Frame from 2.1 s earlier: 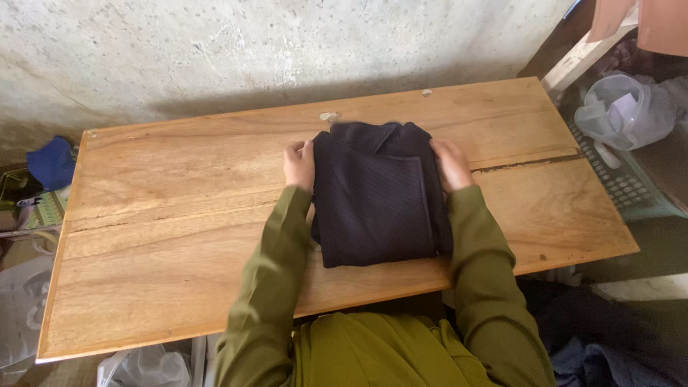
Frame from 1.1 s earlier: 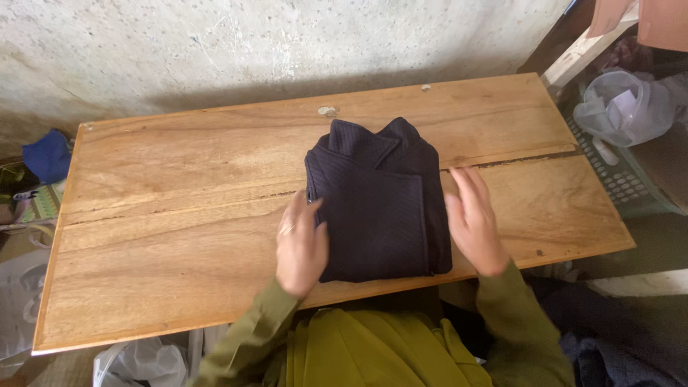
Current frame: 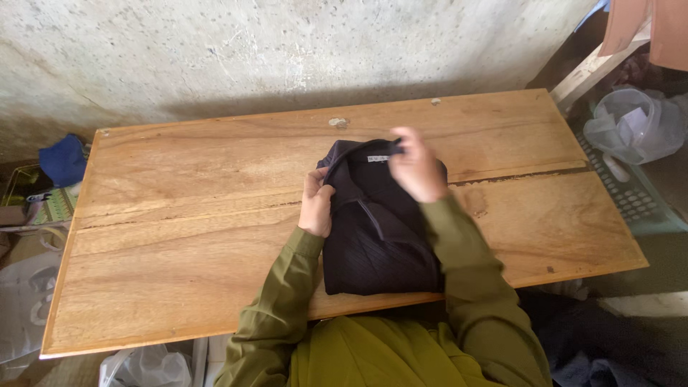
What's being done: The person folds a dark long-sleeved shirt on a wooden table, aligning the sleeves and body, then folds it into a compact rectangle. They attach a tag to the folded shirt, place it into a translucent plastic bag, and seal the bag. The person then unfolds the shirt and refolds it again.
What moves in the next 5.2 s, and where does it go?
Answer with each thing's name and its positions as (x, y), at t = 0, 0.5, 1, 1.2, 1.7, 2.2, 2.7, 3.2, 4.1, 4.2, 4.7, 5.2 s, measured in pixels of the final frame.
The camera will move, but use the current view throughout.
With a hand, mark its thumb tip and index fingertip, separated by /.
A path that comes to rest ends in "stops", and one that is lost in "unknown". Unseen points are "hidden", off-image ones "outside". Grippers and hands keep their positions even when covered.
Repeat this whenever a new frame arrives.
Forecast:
left hand: (331, 188)/(330, 168) (336, 154)/(326, 137) (318, 140)/(319, 141) (338, 142)/(329, 132) (359, 235)/(336, 205) (401, 225)/(386, 196) (418, 254)/(416, 224) (223, 339)/(222, 344) (191, 364)/(190, 356) (186, 373)/(195, 358) (166, 364)/(163, 369) (153, 376)/(151, 374)
right hand: (398, 159)/(397, 136) (442, 153)/(444, 147) (446, 145)/(442, 143) (427, 144)/(425, 135) (382, 201)/(376, 198) (396, 188)/(387, 169) (406, 211)/(414, 211) (378, 202)/(378, 175) outside outside (340, 269)/(338, 264) (344, 279)/(342, 272)

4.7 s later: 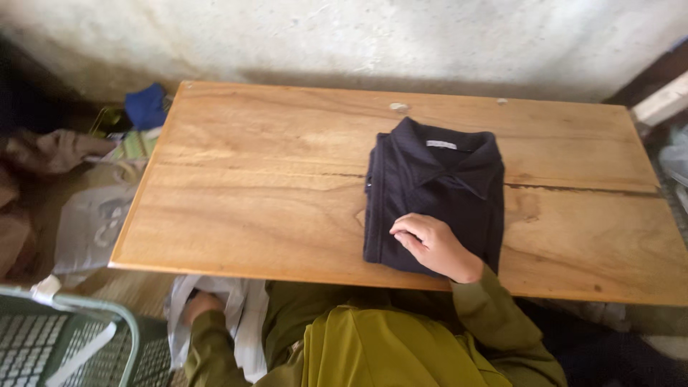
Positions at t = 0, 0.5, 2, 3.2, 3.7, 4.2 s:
black NUBUA hang tag: hidden (178, 319) (440, 205) (456, 225) stops
left hand: (213, 293)/(209, 297) (204, 298)/(201, 297) (447, 208)/(454, 197) (448, 141)/(447, 138) stops
right hand: (397, 238)/(396, 232) (399, 247)/(398, 241) (579, 176)/(576, 170) (473, 137)/(465, 129) (459, 139)/(461, 136) (462, 139)/(462, 137)

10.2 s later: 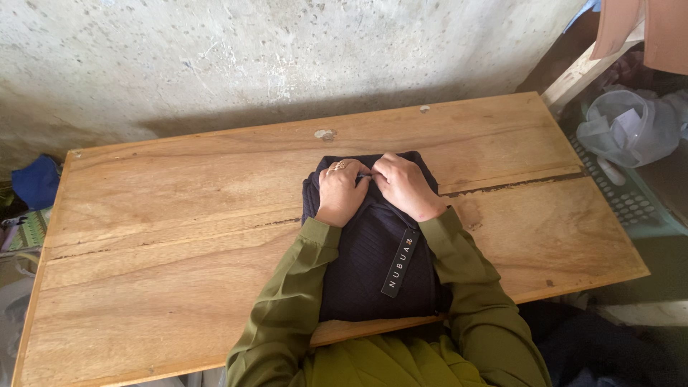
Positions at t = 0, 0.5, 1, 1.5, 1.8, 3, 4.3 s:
dark folded shirt: (374, 235) (375, 236) (374, 237) (374, 237) (374, 237) (374, 237) (367, 272)
black NUBUA hang tag: (400, 262) (402, 267) (410, 244) (397, 232) (393, 226) (396, 236) outside
left hand: (367, 179)/(364, 173) (362, 174)/(362, 170) (365, 174)/(364, 168) (366, 175)/(369, 171) (368, 176)/(369, 169) (373, 189)/(367, 178) (218, 383)/(192, 378)
right hand: (376, 174)/(378, 173) (406, 190)/(407, 190) (381, 177)/(379, 178) (385, 175)/(379, 172) (384, 170)/(379, 166) (394, 173)/(387, 168) (384, 271)/(386, 263)

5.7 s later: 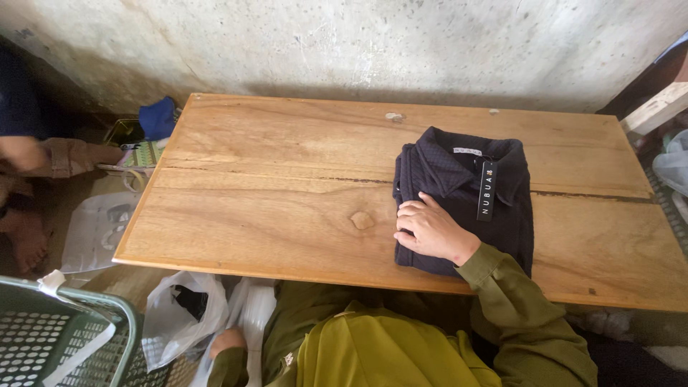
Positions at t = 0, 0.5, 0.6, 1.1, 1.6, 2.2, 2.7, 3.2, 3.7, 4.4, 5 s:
dark folded shirt: (464, 204) (490, 197) (495, 198) (517, 194) (521, 185) stops
translucent printed plastic bag: (249, 322) (234, 321) (188, 315) (289, 117) (373, 143) (372, 141) (337, 136) (345, 136) (343, 137) (340, 139) (361, 136)
left hand: (235, 321)/(234, 327) (222, 336)/(225, 340) (198, 324)/(204, 325) (367, 190)/(372, 180) (327, 204)/(327, 200) (336, 201)/(332, 199) (302, 198)/(299, 194) (389, 186)/(386, 182) (390, 184)/(386, 185) (387, 186)/(385, 190) (314, 198)/(310, 195)
right hand: (398, 236)/(404, 233) (419, 223)/(423, 220) (423, 220)/(428, 214) (433, 200)/(440, 164) (415, 187)/(414, 188) (348, 205)/(344, 197) (401, 185)/(401, 178) (411, 182)/(409, 176) (413, 181)/(413, 174) (405, 187)/(406, 187) (444, 170)/(447, 169)

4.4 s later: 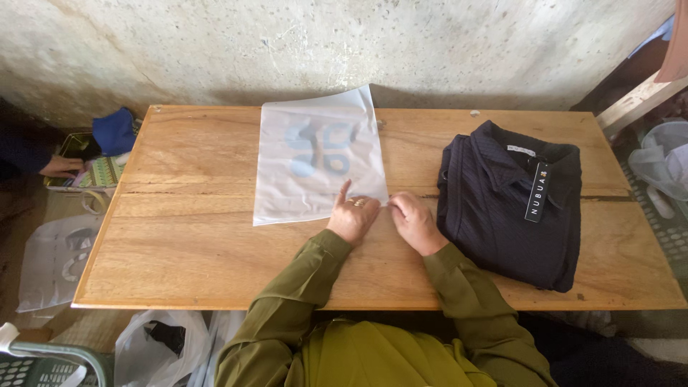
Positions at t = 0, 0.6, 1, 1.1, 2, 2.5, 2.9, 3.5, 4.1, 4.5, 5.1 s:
dark folded shirt: (511, 203) (511, 203) (511, 203) (511, 203) (511, 203) (511, 203) (511, 203) (523, 175) (396, 179) (389, 178) (400, 193)
translucent printed plastic bag: (320, 155) (339, 157) (331, 162) (330, 161) (333, 166) (339, 183) (308, 186) stops
left hand: (373, 204)/(370, 208) (296, 222)/(292, 219) (300, 223)/(301, 213) (299, 224)/(300, 215) (302, 227)/(303, 221) (287, 249)/(289, 242) (401, 214)/(396, 186) (471, 160)/(452, 131) (344, 229)/(321, 178) (362, 235)/(328, 186) (337, 174)/(338, 169)
right hand: (391, 205)/(392, 205) (431, 187)/(433, 187) (335, 217)/(331, 213) (308, 230)/(304, 221) (312, 225)/(316, 228) (399, 267)/(399, 253) (591, 170)/(596, 166) (575, 148)/(594, 117) (465, 207)/(453, 176) (398, 202)/(387, 163) (404, 257)/(386, 223)

